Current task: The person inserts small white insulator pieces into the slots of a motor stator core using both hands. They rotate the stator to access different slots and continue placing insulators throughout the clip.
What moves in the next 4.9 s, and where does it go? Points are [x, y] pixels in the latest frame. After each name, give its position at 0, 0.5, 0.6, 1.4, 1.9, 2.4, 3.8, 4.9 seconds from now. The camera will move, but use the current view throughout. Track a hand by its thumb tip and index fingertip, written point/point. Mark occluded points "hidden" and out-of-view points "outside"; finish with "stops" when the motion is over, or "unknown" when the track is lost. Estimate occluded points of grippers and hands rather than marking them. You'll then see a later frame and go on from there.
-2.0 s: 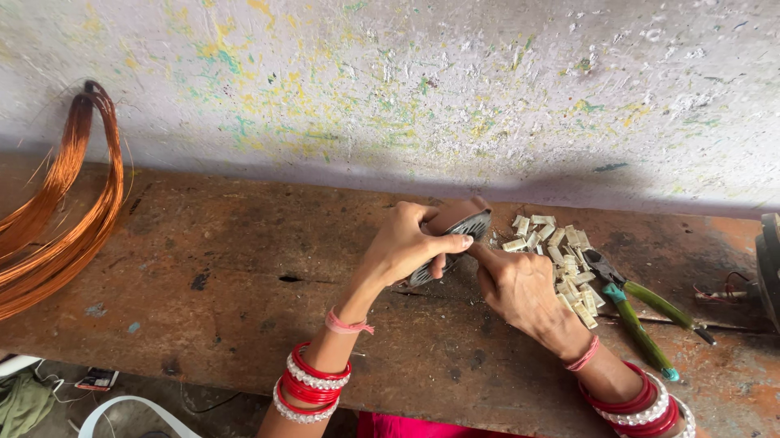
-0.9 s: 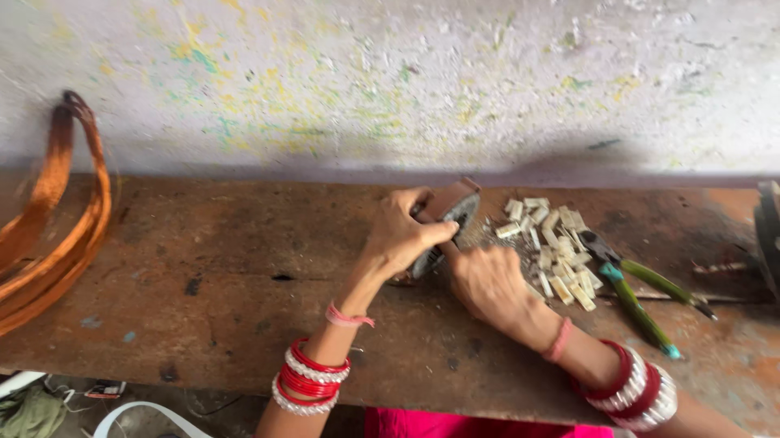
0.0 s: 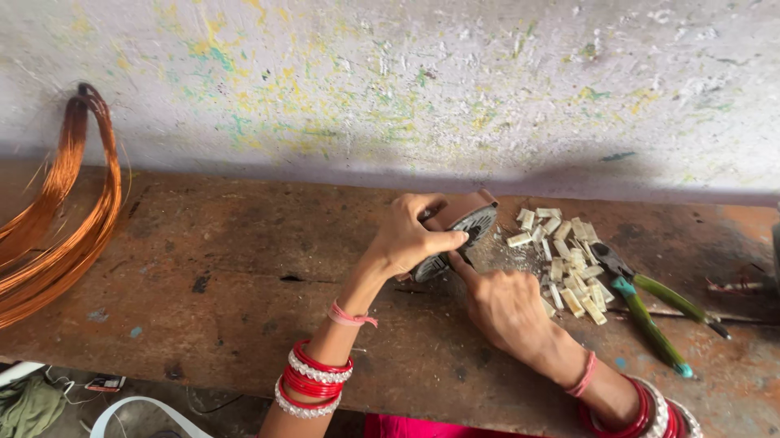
left hand: [456, 243]/[456, 216] [459, 244]/[452, 226] [460, 242]/[452, 226] [460, 243]/[452, 227] [466, 247]/[456, 234] [461, 246]/[452, 232] [458, 247]/[447, 233] [462, 243]/[454, 226]
right hand: [481, 286]/[462, 246] [465, 270]/[457, 250] [465, 268]/[460, 245] [472, 282]/[456, 252] [477, 281]/[463, 266] [465, 286]/[450, 262] [463, 276]/[439, 250] [465, 266]/[454, 249]

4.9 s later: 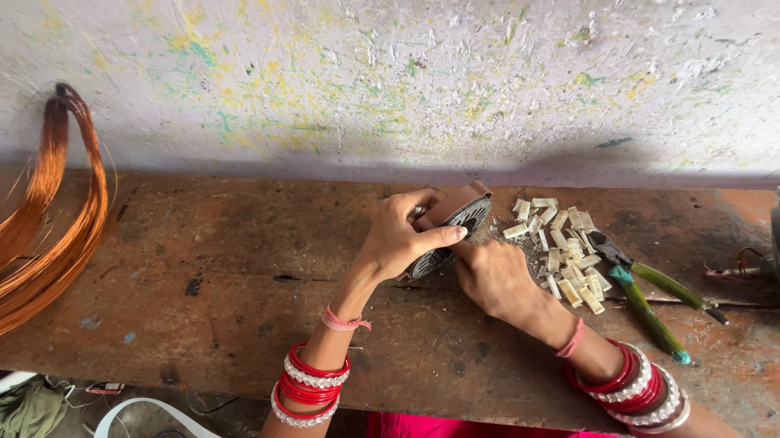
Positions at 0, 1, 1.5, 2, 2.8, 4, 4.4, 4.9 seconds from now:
slotted metal stator core: [447, 227] [447, 227] [433, 236] [432, 256] [423, 207] [456, 210] [459, 209] [464, 209]
thin dark metal scraper blade: hidden hidden [450, 250] [444, 244] [436, 234] hidden hidden hidden
left hand: [458, 235]/[450, 218] [462, 228]/[459, 222] [419, 201]/[438, 221] [446, 240]/[448, 256] [424, 194]/[419, 206] [448, 199]/[439, 216] [453, 200]/[442, 218] [455, 208]/[449, 215]
right hand: [462, 257]/[451, 241] [478, 259]/[453, 246] [464, 275]/[439, 245] [467, 284]/[457, 271] [480, 260]/[438, 233] [485, 239]/[452, 223] [478, 257]/[450, 234] [466, 243]/[447, 231]

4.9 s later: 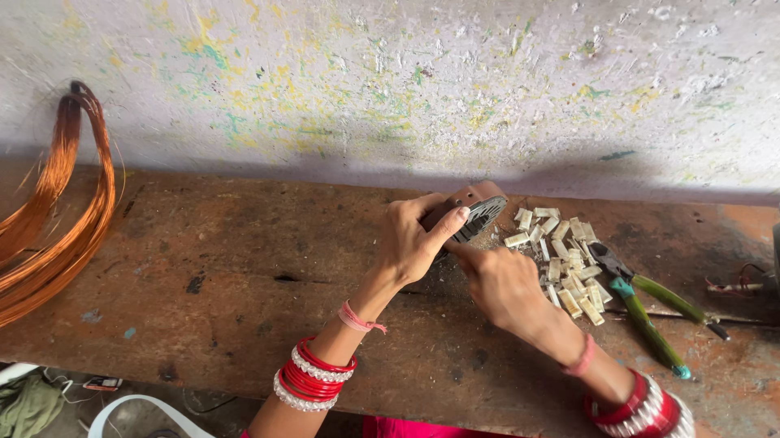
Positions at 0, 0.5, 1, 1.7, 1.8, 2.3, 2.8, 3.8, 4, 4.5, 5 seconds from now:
slotted metal stator core: [466, 217] [459, 212] [464, 217] [461, 217] [462, 217] [457, 220] [446, 229] [435, 228] [429, 222] [457, 222] [481, 217]
thin dark metal scraper blade: hidden hidden hidden hidden hidden hidden [440, 244] [453, 227] [452, 223] hidden hidden
left hand: [457, 215]/[451, 222] [452, 202]/[448, 212] [459, 213]/[447, 227] [455, 210]/[445, 223] [458, 210]/[447, 225] [456, 203]/[440, 226] [455, 209]/[445, 188] [469, 204]/[461, 208] [450, 193]/[438, 204] [496, 195]/[468, 202] [504, 220]/[478, 215]
right hand: [467, 251]/[449, 238] [455, 252]/[442, 238] [461, 270]/[447, 249] [455, 262]/[439, 235] [473, 261]/[450, 242] [476, 258]/[458, 228] [469, 261]/[444, 235] [483, 265]/[453, 221] [485, 267]/[453, 220] [484, 264]/[473, 244] [471, 272]/[454, 263]

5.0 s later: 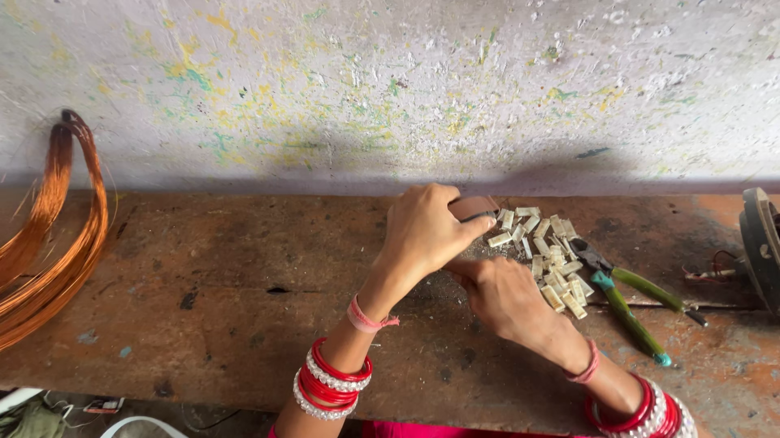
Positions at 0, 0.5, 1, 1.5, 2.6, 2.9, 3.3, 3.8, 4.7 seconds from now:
slotted metal stator core: [467, 219] [464, 218] [468, 222] [469, 215] [467, 216] [465, 214] [446, 222] [461, 222] [443, 220]
left hand: [489, 221]/[464, 217] [487, 210]/[462, 205] [487, 212]/[468, 209] [489, 214]/[466, 212] [489, 206]/[458, 199] [472, 193]/[454, 210] [460, 186]/[442, 216] [479, 205]/[466, 215] [454, 193]/[444, 194]
right hand: [461, 273]/[445, 266] [453, 263]/[444, 257] [464, 273]/[449, 261] [451, 277]/[443, 270] [451, 269]/[444, 257] [460, 258]/[452, 241] [474, 252]/[455, 236] [448, 277]/[435, 259] [469, 264]/[443, 244]

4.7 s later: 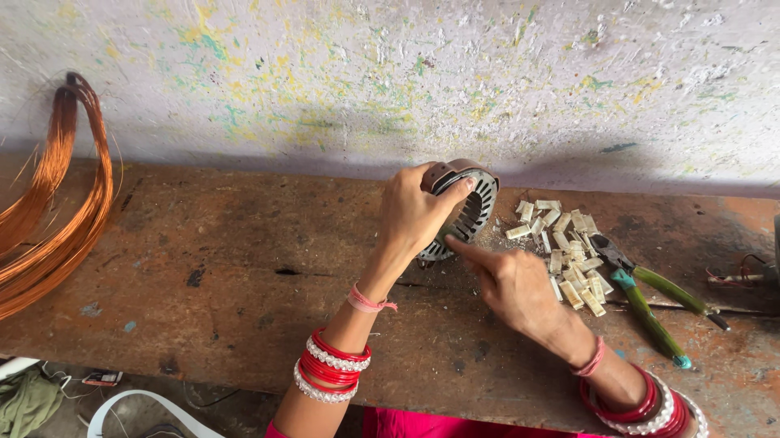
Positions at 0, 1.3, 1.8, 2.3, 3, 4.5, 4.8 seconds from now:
slotted metal stator core: [457, 209] [448, 208] [430, 205] [436, 206] [441, 209] [449, 212] [448, 212]
thin dark metal scraper blade: [452, 237] [455, 243] [451, 233] [453, 242] [440, 246] [448, 262] [459, 228]
left hand: [471, 182]/[459, 183] [456, 178]/[447, 180] [428, 163]/[426, 175] [433, 168]/[430, 177] [435, 161]/[429, 190] [449, 170]/[435, 200] [448, 169]/[436, 201]
right hand: [480, 256]/[455, 234] [476, 275]/[457, 237] [473, 267]/[458, 232] [473, 282]/[449, 234] [468, 269]/[449, 250] [456, 282]/[441, 243] [487, 253]/[466, 222]

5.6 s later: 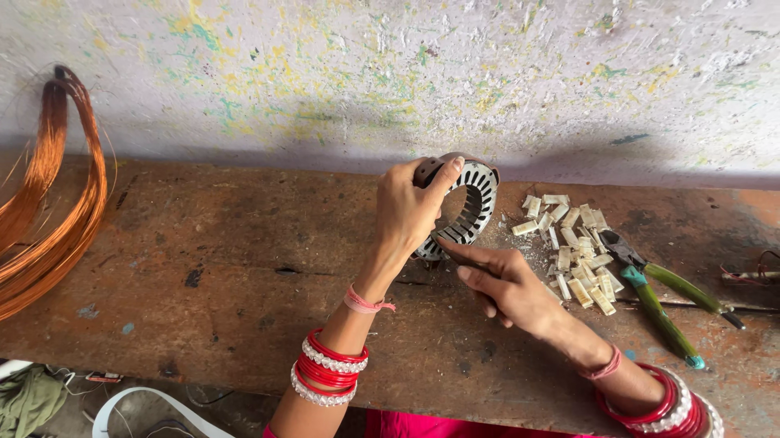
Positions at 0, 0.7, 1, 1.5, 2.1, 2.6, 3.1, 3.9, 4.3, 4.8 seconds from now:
slotted metal stator core: [453, 207] [451, 207] [454, 206] [457, 199] [478, 199] [437, 211] [448, 195] [459, 198] [463, 201] [478, 200]
thin dark metal scraper blade: [461, 258] [473, 260] [494, 250] [530, 187] [534, 194] [512, 189] [469, 214] [465, 220] [462, 221] [484, 253]
left hand: [455, 166]/[441, 197] [450, 161]/[437, 193] [454, 165]/[440, 196] [441, 155]/[440, 182] [458, 189]/[457, 188] [447, 174]/[438, 196] [438, 160]/[437, 187] [455, 167]/[451, 191] [463, 173]/[456, 197] [486, 191]/[472, 203]
right hand: [465, 275]/[448, 245] [475, 270]/[453, 257] [497, 251]/[475, 245] [536, 204]/[524, 180] [538, 200]/[524, 180] [522, 205]/[509, 179] [502, 240]/[479, 216] [500, 245]/[471, 214] [496, 250]/[468, 217] [472, 253]/[462, 234]

